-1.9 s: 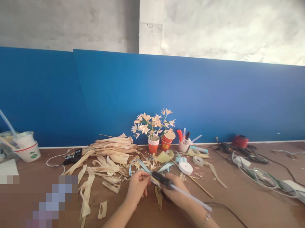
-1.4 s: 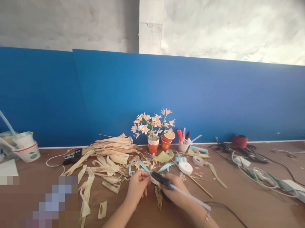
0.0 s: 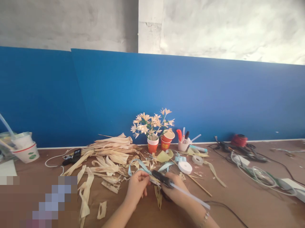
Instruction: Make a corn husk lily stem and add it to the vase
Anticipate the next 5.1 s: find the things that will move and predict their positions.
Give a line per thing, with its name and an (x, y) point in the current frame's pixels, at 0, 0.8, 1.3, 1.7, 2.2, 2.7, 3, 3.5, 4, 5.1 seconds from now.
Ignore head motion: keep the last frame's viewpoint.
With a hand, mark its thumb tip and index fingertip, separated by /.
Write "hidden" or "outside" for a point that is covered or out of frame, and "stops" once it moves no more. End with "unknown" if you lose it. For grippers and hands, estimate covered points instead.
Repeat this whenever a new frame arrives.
black hot glue gun: (163, 180) (163, 182) (183, 169) (203, 189) stops
corn husk lily on a stem: (153, 181) (152, 182) (150, 179) (139, 160) (136, 157) (134, 158) (131, 157) (130, 157) (129, 157) (145, 163)
light blue tape strip: (145, 168) (145, 168) (145, 168) (145, 168) (146, 172) (145, 164) (138, 167) (136, 165) (135, 171) (144, 181)
left hand: (151, 175)/(149, 177) (151, 176)/(149, 178) (148, 173)/(146, 175) (142, 167)/(140, 169) (137, 164)/(137, 167) (135, 164)/(135, 166) (133, 164)/(133, 166) (132, 164)/(132, 165) (130, 163)/(130, 164) (144, 168)/(144, 172)
right hand: (163, 183)/(163, 187) (161, 185)/(160, 186) (177, 180)/(176, 172) (212, 197)/(209, 193) (156, 169)/(153, 169) (164, 159)/(161, 159) (144, 171)/(140, 173) (144, 169)/(139, 165) (139, 165)/(136, 165) (147, 178)/(145, 174)

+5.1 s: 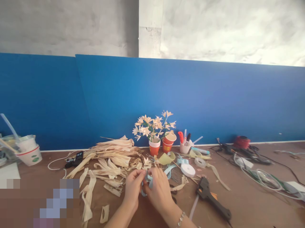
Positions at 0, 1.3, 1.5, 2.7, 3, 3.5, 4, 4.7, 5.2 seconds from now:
light blue tape strip: (148, 184) (151, 194) (151, 194) (152, 193) (152, 193) (153, 194) (152, 196) (152, 200) (149, 195)
left hand: (146, 170)/(147, 175) (150, 175)/(150, 179) (151, 175)/(150, 179) (151, 175)/(151, 179) (150, 176)/(151, 180) (149, 174)/(148, 169) (150, 175)/(150, 178) (150, 174)/(150, 176) (148, 172)/(147, 176)
right hand: (149, 181)/(147, 177) (150, 171)/(153, 178) (150, 171)/(153, 178) (152, 172)/(151, 175) (152, 172)/(150, 176) (152, 172)/(152, 180) (150, 174)/(152, 181) (151, 174)/(152, 178) (148, 175)/(150, 180)

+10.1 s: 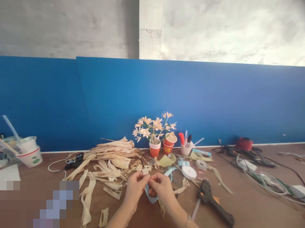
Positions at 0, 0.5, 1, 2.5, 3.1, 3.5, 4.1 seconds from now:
right hand: (146, 177)/(150, 182) (146, 185)/(150, 188) (146, 181)/(150, 185) (146, 180)/(149, 184) (147, 181)/(150, 184) (147, 179)/(150, 182) (155, 179)/(149, 175)

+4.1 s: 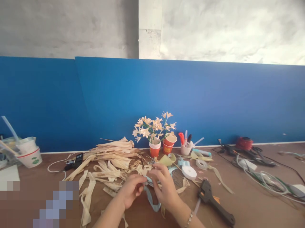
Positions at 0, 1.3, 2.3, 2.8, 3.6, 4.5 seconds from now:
corn husk lily on a stem: (148, 175) (153, 188) (151, 187) (155, 191) (153, 184) (152, 184)
left hand: (147, 179)/(144, 181) (151, 181)/(152, 179) (149, 180)/(149, 181) (151, 180)/(149, 185) stops
right hand: (155, 179)/(149, 175) (152, 186)/(153, 189) (152, 183)/(151, 185) (152, 187)/(152, 190) (152, 183)/(151, 187) (154, 183)/(152, 185)

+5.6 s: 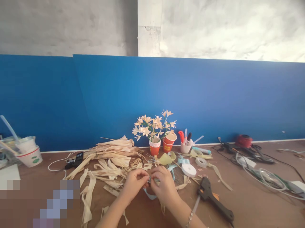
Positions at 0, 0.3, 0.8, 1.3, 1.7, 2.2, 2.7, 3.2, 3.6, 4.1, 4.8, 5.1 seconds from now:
corn husk lily on a stem: (152, 182) (152, 182) (152, 180) (151, 181) (153, 189) (151, 182) (154, 189) (152, 182) (155, 191) (152, 180) stops
right hand: (153, 178)/(150, 182) (151, 180)/(150, 183) (155, 177)/(154, 180) (153, 178)/(151, 181) (149, 181)/(150, 189) (152, 180)/(151, 184) (149, 184)/(150, 189) (151, 180)/(150, 185) (149, 185)/(150, 189) (151, 181)/(150, 185) (153, 178)/(151, 182) (153, 178)/(150, 182)

